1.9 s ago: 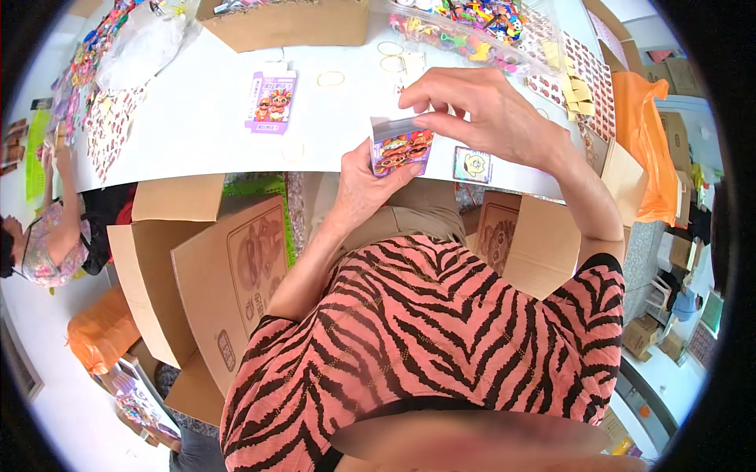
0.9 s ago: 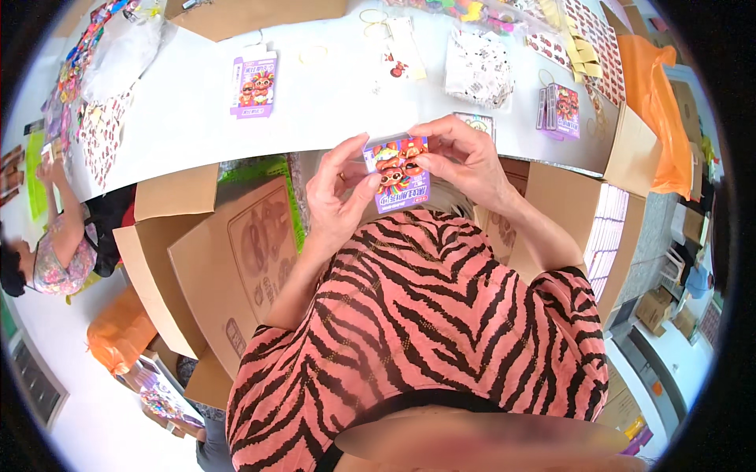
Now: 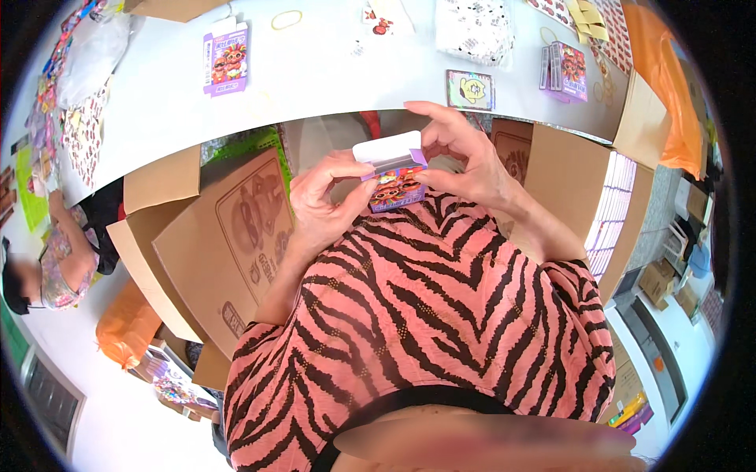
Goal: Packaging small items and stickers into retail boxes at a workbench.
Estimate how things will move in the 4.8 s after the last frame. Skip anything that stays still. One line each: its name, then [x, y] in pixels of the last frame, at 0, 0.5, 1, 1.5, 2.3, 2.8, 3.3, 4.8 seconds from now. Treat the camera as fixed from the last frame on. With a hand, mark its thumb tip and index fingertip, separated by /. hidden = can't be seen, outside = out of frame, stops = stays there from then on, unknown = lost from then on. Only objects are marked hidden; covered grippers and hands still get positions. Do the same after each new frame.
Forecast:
purple cartoon retail box: [393, 177] [395, 189] [392, 181] [392, 186] [395, 189] [396, 186] [391, 180] [584, 73]
left hand: [370, 183]/[366, 169] [373, 186]/[376, 164] [375, 167]/[373, 151] [375, 163]/[373, 155] [381, 166]/[379, 160] [375, 177]/[379, 161] [366, 172]/[368, 153] [256, 60]/[198, 52]
right hand: [419, 174]/[407, 138] [419, 184]/[404, 166] [413, 164]/[402, 149] [413, 163]/[404, 155] [417, 163]/[408, 159] [425, 167]/[410, 152] [418, 169]/[405, 145] [583, 75]/[586, 54]

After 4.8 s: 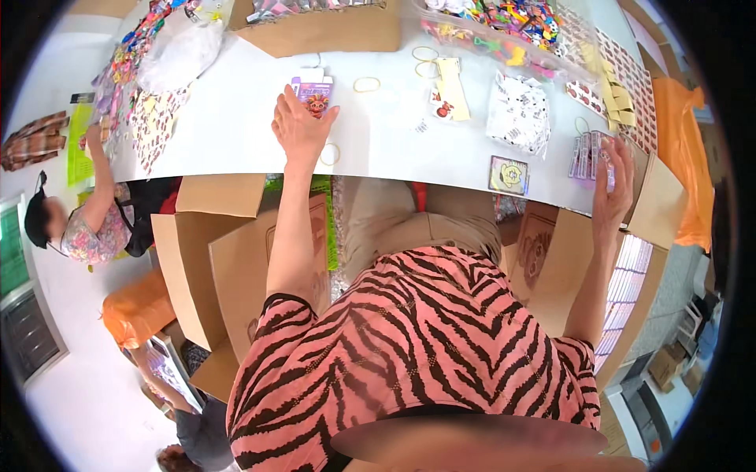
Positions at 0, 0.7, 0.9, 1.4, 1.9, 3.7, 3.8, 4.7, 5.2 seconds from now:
purple cartoon retail box: [313, 98] [312, 97] [311, 103] [404, 126] [435, 154] [427, 139] [430, 137] [446, 181] [446, 196]
left hand: [334, 112]/[286, 88] [331, 109]/[283, 87] [330, 109]/[280, 87] [422, 145]/[356, 89] [428, 154]/[435, 141] [443, 145]/[406, 123] [444, 146]/[407, 123] [426, 180]/[413, 142] [420, 180]/[413, 163]
right hand: [605, 162]/[608, 142] [485, 154]/[475, 141] [468, 157]/[457, 145] [434, 123]/[434, 89] [456, 127]/[457, 100] [444, 147]/[452, 111] [442, 148]/[450, 112] [466, 174]/[462, 151] [465, 178]/[461, 162]

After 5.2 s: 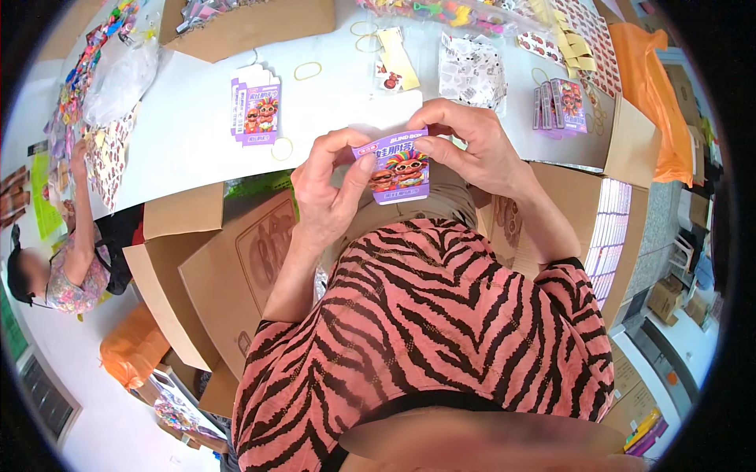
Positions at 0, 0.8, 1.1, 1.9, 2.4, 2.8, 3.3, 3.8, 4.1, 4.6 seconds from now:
purple cartoon retail box: [397, 166] [394, 184] [402, 200] [405, 217] [403, 224] [401, 224] [414, 175] [339, 137] [323, 113] [343, 98]
left hand: [369, 156]/[358, 140] [375, 172]/[372, 146] [380, 184]/[378, 158] [387, 182]/[385, 178] [383, 201]/[381, 185] [385, 214]/[382, 192] [370, 187]/[394, 134] [367, 143]/[361, 118] [340, 114]/[332, 98] [358, 109]/[345, 88]
right hand: [416, 144]/[409, 129] [417, 161]/[400, 145] [416, 162]/[399, 157] [420, 184]/[413, 182] [427, 205]/[409, 188] [423, 202]/[407, 189] [421, 132]/[408, 133] [406, 141]/[396, 141] [403, 77]/[391, 74] outside

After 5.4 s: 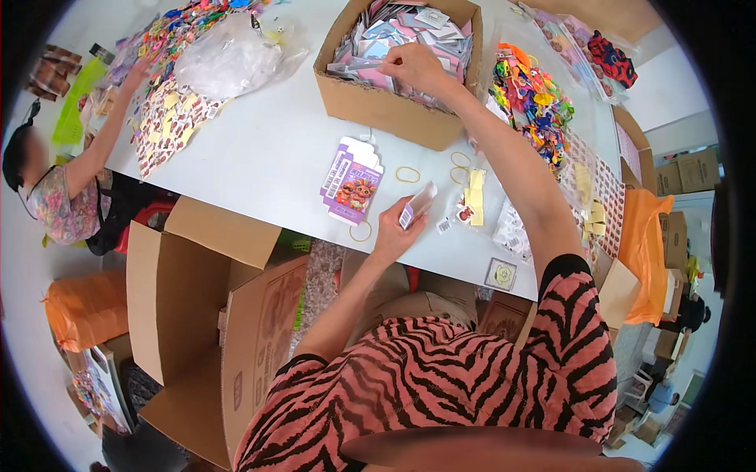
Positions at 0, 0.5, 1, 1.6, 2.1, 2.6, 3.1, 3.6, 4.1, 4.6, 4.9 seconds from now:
purple cartoon retail box: [417, 206] [415, 200] [427, 238] [415, 226] [394, 228] [405, 232] [428, 220] [452, 207] [475, 186] [471, 191] [466, 185]
flat silver-edged card packet: [369, 65] [435, 66] [463, 220] [411, 209] [390, 212] [402, 216] [428, 204] [454, 191] [480, 171] [474, 170] [470, 169]
small red cartoon sticker: hidden hidden hidden hidden hidden hidden [465, 167] [500, 164] [516, 165] hidden hidden
left hand: [425, 217]/[419, 201] [423, 219]/[419, 199] [437, 257]/[440, 231] [433, 244]/[433, 223] [408, 241]/[406, 223] [417, 247]/[417, 229] unknown
right hand: [379, 71]/[390, 74] [467, 69]/[464, 70] [495, 214]/[492, 209] [481, 209]/[477, 188] [465, 192]/[469, 179] [460, 181]/[467, 161] [473, 166]/[472, 158] [497, 172]/[492, 177] [506, 173]/[501, 178] [514, 185]/[515, 177] [527, 190]/[525, 181]

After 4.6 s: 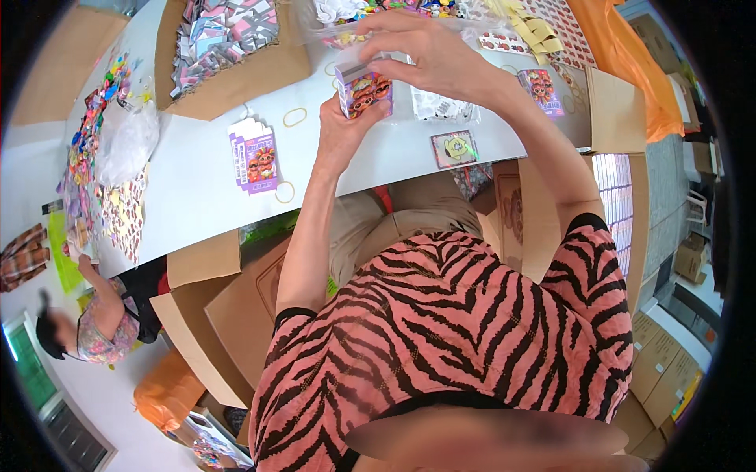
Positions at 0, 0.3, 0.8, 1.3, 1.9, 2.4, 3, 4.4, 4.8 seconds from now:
purple cartoon retail box: [364, 88] [344, 88] [335, 107] [338, 110] [339, 112] [386, 119] [374, 136] [311, 134] [313, 139]
flat silver-edged card packet: [342, 69] [335, 72] [327, 88] [329, 91] [330, 95] [383, 103] [367, 119] hidden hidden
left hand: [382, 105]/[379, 89] [369, 107]/[363, 88] [360, 122]/[354, 102] [361, 123]/[356, 104] [363, 127]/[358, 108] [402, 139]/[400, 124] [397, 153]/[395, 132] [327, 136]/[319, 127] [329, 139]/[319, 129]
right hand: [368, 53]/[367, 44] [404, 47]/[398, 39] [425, 89]/[425, 79] [426, 88]/[421, 78] [427, 85]/[425, 80] [418, 75]/[411, 71] [414, 101]/[402, 77] outside [410, 16]/[403, 5]

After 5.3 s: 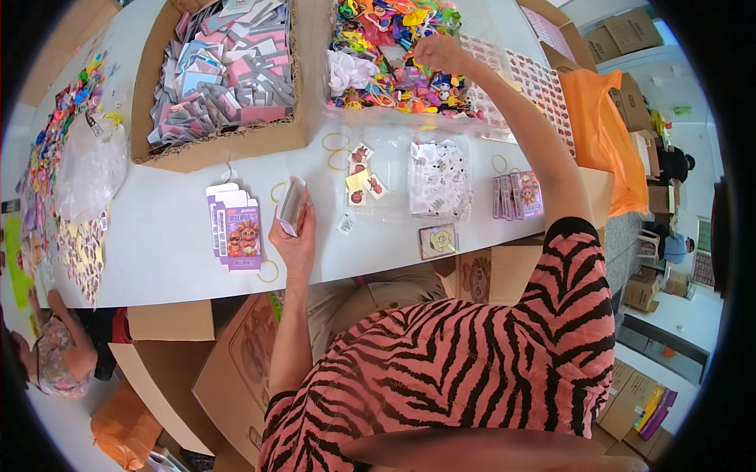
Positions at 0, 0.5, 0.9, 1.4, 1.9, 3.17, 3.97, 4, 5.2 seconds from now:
purple cartoon retail box: [293, 205] [289, 194] [329, 231] [337, 262] [363, 296] [375, 299] [376, 306] stops
small green plastic trinket: [416, 57] [382, 63] [345, 253] hidden hidden hidden hidden hidden hidden
left hand: [308, 208]/[297, 193] [301, 200]/[291, 188] [351, 244]/[340, 222] [365, 258]/[353, 236] [372, 283]/[357, 260] [361, 309]/[335, 281] [367, 318]/[351, 297] [366, 318]/[351, 298] [355, 309]/[354, 300]
right hand: [414, 61]/[413, 58] [391, 67]/[389, 64] [341, 238]/[333, 235] [351, 268]/[339, 267] [391, 291]/[388, 281] [390, 292]/[381, 273] [394, 295]/[386, 286] [394, 293]/[386, 286] [390, 301]/[382, 287]

